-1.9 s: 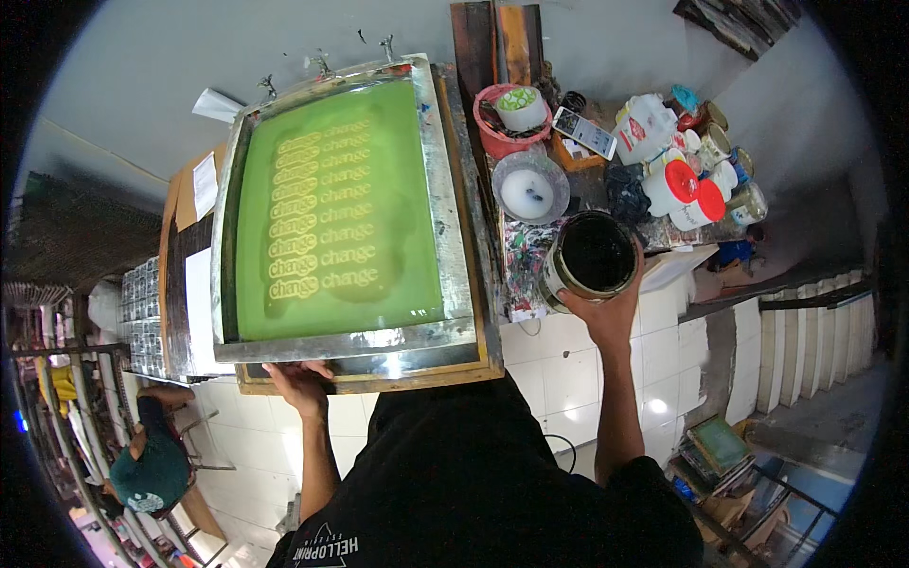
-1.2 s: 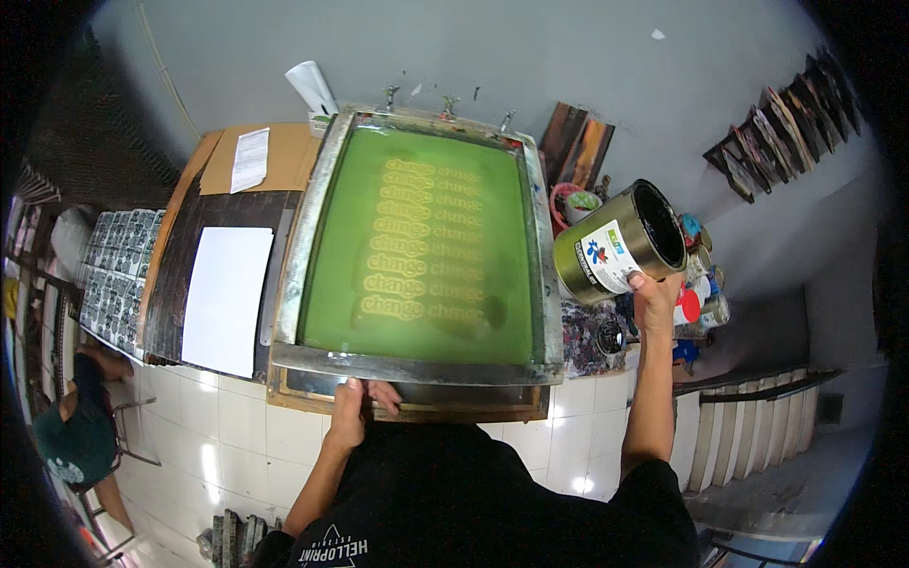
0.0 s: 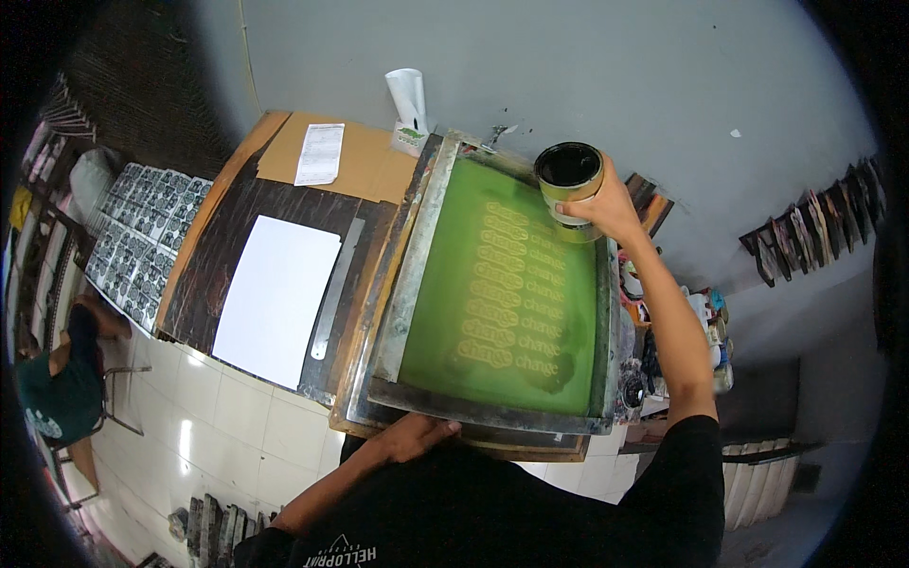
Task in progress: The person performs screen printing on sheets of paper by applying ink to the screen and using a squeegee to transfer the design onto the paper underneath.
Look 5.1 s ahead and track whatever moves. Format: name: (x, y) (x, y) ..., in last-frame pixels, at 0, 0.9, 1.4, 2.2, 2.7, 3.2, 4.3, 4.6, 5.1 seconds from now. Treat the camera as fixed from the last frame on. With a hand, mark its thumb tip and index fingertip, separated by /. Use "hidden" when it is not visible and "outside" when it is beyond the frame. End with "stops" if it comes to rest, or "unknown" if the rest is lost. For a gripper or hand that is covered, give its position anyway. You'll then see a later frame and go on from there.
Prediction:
metal can of black ink: (572, 187) (553, 165) (556, 159) (630, 201) (641, 209) (612, 190) (588, 176) (626, 207) (642, 227)
right hand: (562, 205)/(588, 152) (543, 177)/(560, 127) (547, 168)/(563, 119) (622, 208)/(642, 168) (635, 215)/(653, 177) (604, 197)/(624, 156) (582, 176)/(598, 143) (623, 205)/(636, 178) (640, 222)/(651, 196)

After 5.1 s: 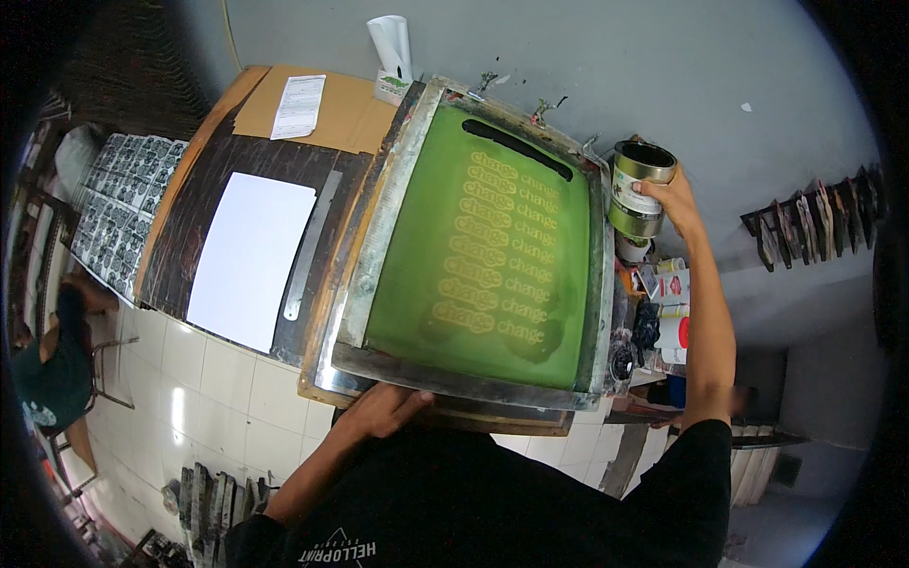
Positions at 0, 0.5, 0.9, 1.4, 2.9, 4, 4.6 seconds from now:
metal can of black ink: (641, 189) (643, 178) (641, 174) (649, 176) (648, 176) (649, 174) (666, 226)
left hand: (426, 393)/(426, 391) (423, 388)/(419, 381) (423, 388)/(417, 401) (425, 389)/(417, 400) (423, 391)/(418, 383) (427, 392)/(422, 381) (414, 390)/(410, 404)
right hand: (639, 183)/(652, 157) (641, 170)/(651, 148) (639, 168)/(647, 143) (649, 169)/(656, 146) (653, 168)/(658, 147) (659, 166)/(658, 147) (691, 259)/(694, 221)

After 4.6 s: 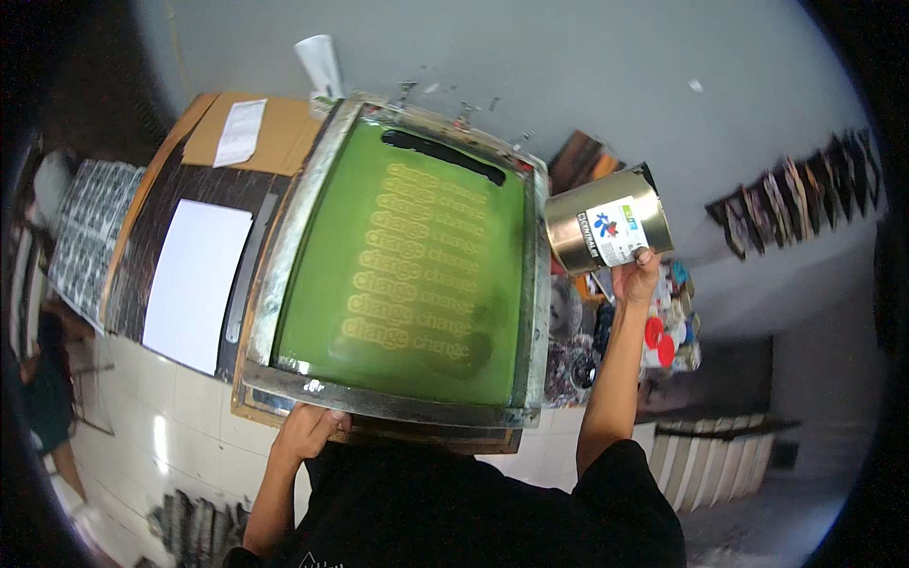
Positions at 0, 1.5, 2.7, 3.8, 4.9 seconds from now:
metal can of black ink: (606, 222) (567, 376) stops
green printing screen with metal frame: (405, 264) (411, 271) (393, 274) (396, 284) (392, 292)
small ink spatula: hidden hidden (595, 401) (606, 353) (565, 354)
left hand: (339, 410)/(343, 424) (307, 403)/(321, 416) (292, 429)/(292, 416) (300, 428)/(304, 427) (308, 447)/(308, 431)
right hand: (639, 256)/(642, 214) (560, 415)/(583, 404) (605, 396)/(601, 395) (611, 361)/(608, 354) (575, 347)/(567, 345)

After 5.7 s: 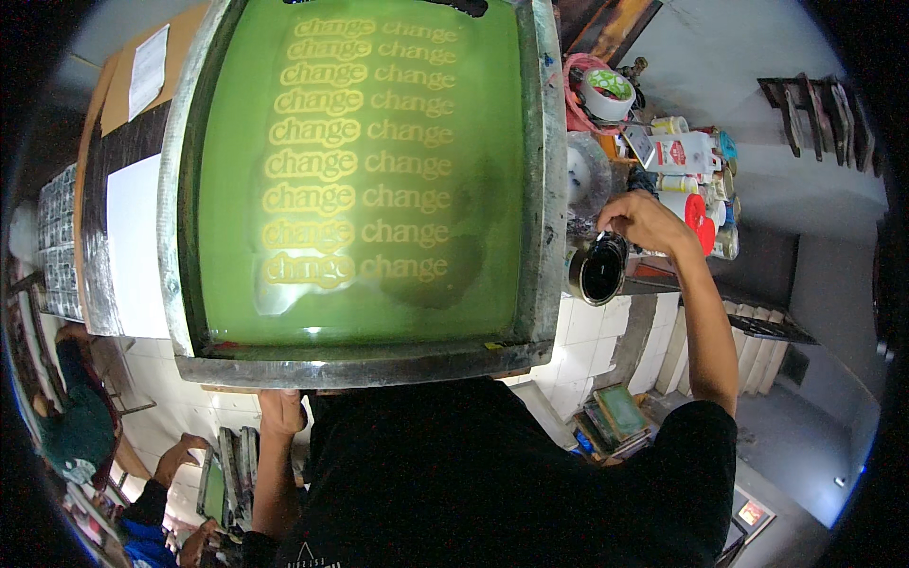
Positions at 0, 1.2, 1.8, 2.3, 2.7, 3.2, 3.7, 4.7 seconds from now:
green printing screen with metal frame: (362, 163) (372, 160) (374, 161) (372, 159) (373, 162) (371, 157) (373, 147) (359, 162)
small ink spatula: (601, 239) (583, 289) (581, 300) (603, 283) (614, 302) (611, 271) hidden hidden
left hand: (291, 382)/(302, 369) (267, 359)/(304, 366) (269, 358)/(303, 365) (268, 357)/(302, 366) (273, 360)/(306, 369) (269, 366)/(299, 370) (268, 358)/(298, 361) (299, 389)/(301, 364)
right hand: (614, 226)/(604, 225) (588, 310)/(587, 300) (598, 317)/(593, 309) (611, 288)/(612, 287) (624, 298)/(623, 304) (620, 264)/(615, 268) (647, 275)/(641, 278) (603, 15)/(614, 29)

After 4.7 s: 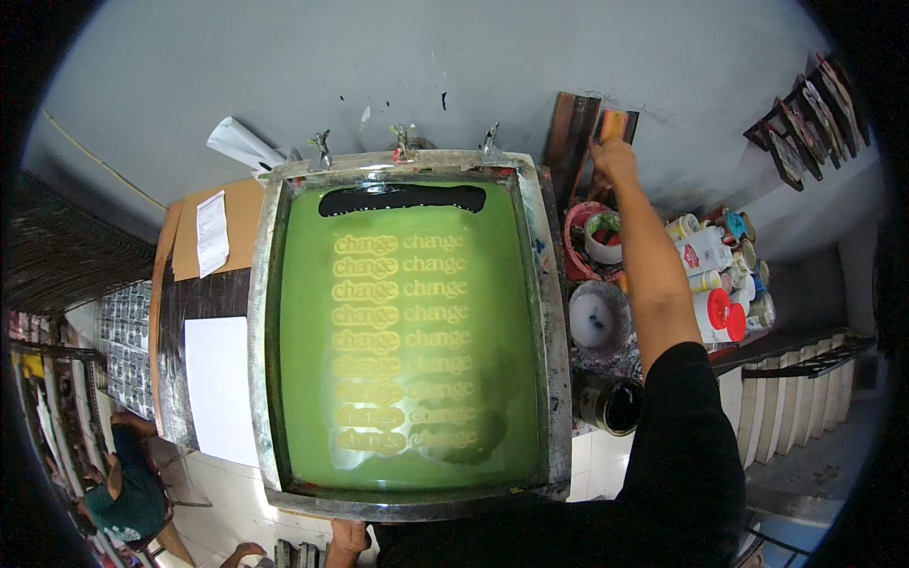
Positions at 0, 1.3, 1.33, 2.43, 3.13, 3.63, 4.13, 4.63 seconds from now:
green printing screen with metal frame: (409, 334) (391, 341) (394, 341) (403, 335) (406, 333) (402, 338) stops
squeegee with orange wooden handle: (609, 146) (386, 127) (382, 130) (380, 144) (409, 170) (405, 179) (404, 166) (400, 172)
left hand: (364, 516)/(367, 497) (363, 494)/(385, 504) (364, 493)/(385, 503) (374, 498)/(381, 484) (375, 499)/(385, 497) (372, 500)/(384, 507) stops
right hand: (594, 143)/(608, 152) (443, 158)/(457, 126) (439, 154)/(448, 123) (414, 154)/(417, 122) (421, 174)/(408, 146) (414, 185)/(404, 162) (414, 169)/(405, 146) (414, 180)/(405, 158)

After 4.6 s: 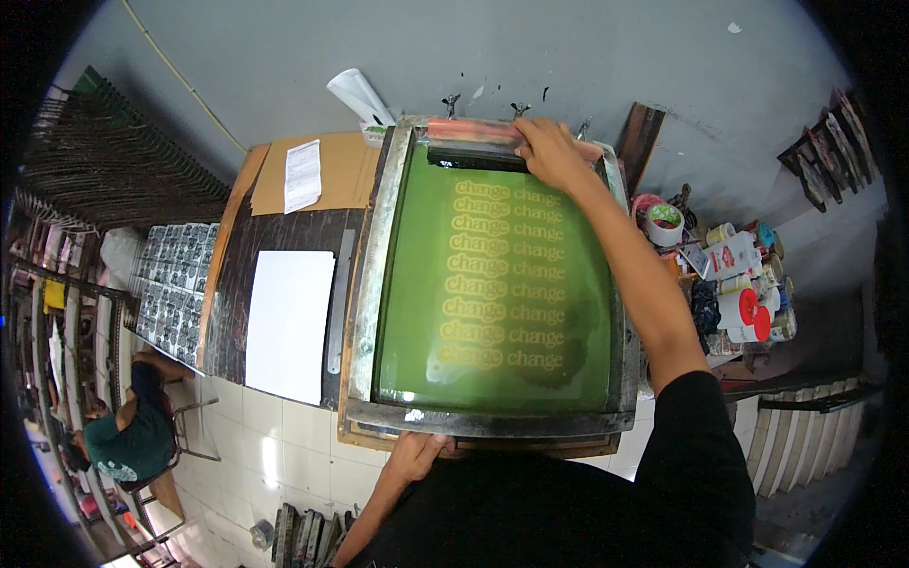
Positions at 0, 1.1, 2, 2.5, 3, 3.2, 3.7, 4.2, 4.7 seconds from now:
green printing screen with metal frame: (494, 277) (495, 277) (501, 281) (495, 280) (498, 287) (496, 285) (510, 292) (581, 180) (558, 96)
squeegee with orange wooden handle: (511, 142) (518, 142) (501, 142) (517, 143) (514, 219) (510, 308) (508, 402) hidden hidden
white sheet of paper: hidden hidden hidden hidden hidden hidden hidden (515, 343) (500, 280)
left hand: (442, 430)/(448, 446) (443, 430)/(448, 447) (431, 426)/(443, 448) (439, 425)/(447, 442) (441, 421)/(448, 443) (440, 422)/(447, 443) (439, 420)/(451, 447) (445, 309)/(456, 324) (558, 364)/(542, 318)
right hand: (523, 150)/(518, 131) (527, 146)/(523, 127) (513, 154)/(509, 128) (511, 151)/(518, 131) (511, 227)/(525, 207) (509, 316)/(521, 299) (514, 407)/(525, 391) (695, 62)/(719, 41) unknown

